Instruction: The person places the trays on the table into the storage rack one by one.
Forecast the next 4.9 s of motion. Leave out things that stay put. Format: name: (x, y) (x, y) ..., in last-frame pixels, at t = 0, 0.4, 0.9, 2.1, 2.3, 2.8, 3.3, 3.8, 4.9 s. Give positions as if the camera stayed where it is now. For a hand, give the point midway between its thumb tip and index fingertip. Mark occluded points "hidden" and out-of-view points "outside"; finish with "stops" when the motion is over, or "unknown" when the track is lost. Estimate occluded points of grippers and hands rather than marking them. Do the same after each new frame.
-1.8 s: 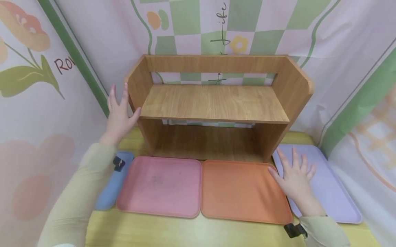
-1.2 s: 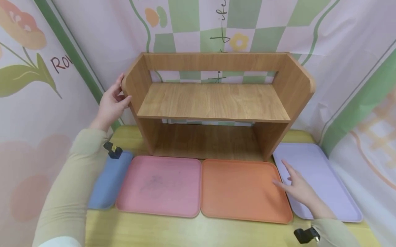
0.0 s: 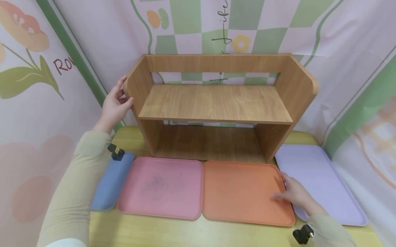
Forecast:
orange tray: (246, 193) (246, 193) (246, 192) (246, 191) (247, 193) (251, 199) (253, 209) (254, 200) (223, 126)
right hand: (283, 183) (284, 177) (276, 177) (276, 176) (279, 173) (287, 173) (294, 180) (302, 176) (284, 133)

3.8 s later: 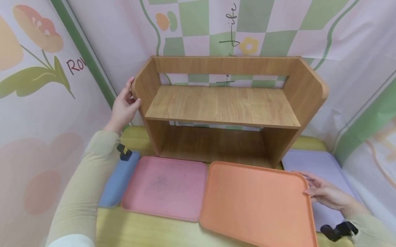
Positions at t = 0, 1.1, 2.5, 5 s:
orange tray: (259, 204) (228, 128) (188, 113) (179, 108)
right hand: (309, 182) (291, 137) (227, 131) unknown

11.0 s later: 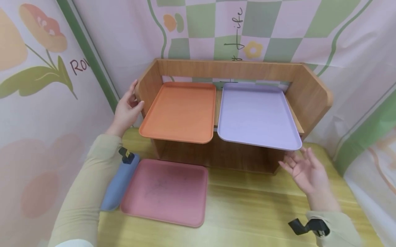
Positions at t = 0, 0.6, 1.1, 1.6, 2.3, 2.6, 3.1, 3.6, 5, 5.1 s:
pink tray: (167, 191) (167, 191) (167, 191) (167, 191) (167, 191) (170, 191) (175, 188) (201, 183) (208, 166) (207, 166)
right hand: (307, 148) (241, 175) (216, 181) (213, 183) (214, 181) (217, 181) (225, 181) (250, 178) (246, 177) (244, 177)

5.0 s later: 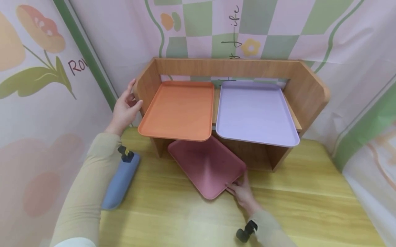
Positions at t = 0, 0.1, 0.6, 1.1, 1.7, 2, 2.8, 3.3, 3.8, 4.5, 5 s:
pink tray: (207, 165) (206, 165) (204, 165) (204, 165) (194, 169) (190, 165) (186, 157) stops
right hand: (245, 175) (243, 175) (248, 173) (245, 170) (228, 183) (220, 181) (212, 174) (229, 178) (344, 127) (325, 98) (326, 97)

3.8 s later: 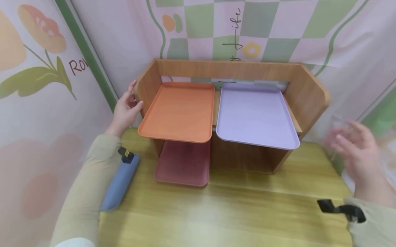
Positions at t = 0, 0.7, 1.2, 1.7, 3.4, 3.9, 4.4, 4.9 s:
blue tray: (119, 183) (119, 183) (119, 183) hidden (121, 185) (123, 184) (125, 186) (154, 190)
left hand: (149, 91) (148, 93) (122, 144) unknown
right hand: (345, 130) (326, 101) stops

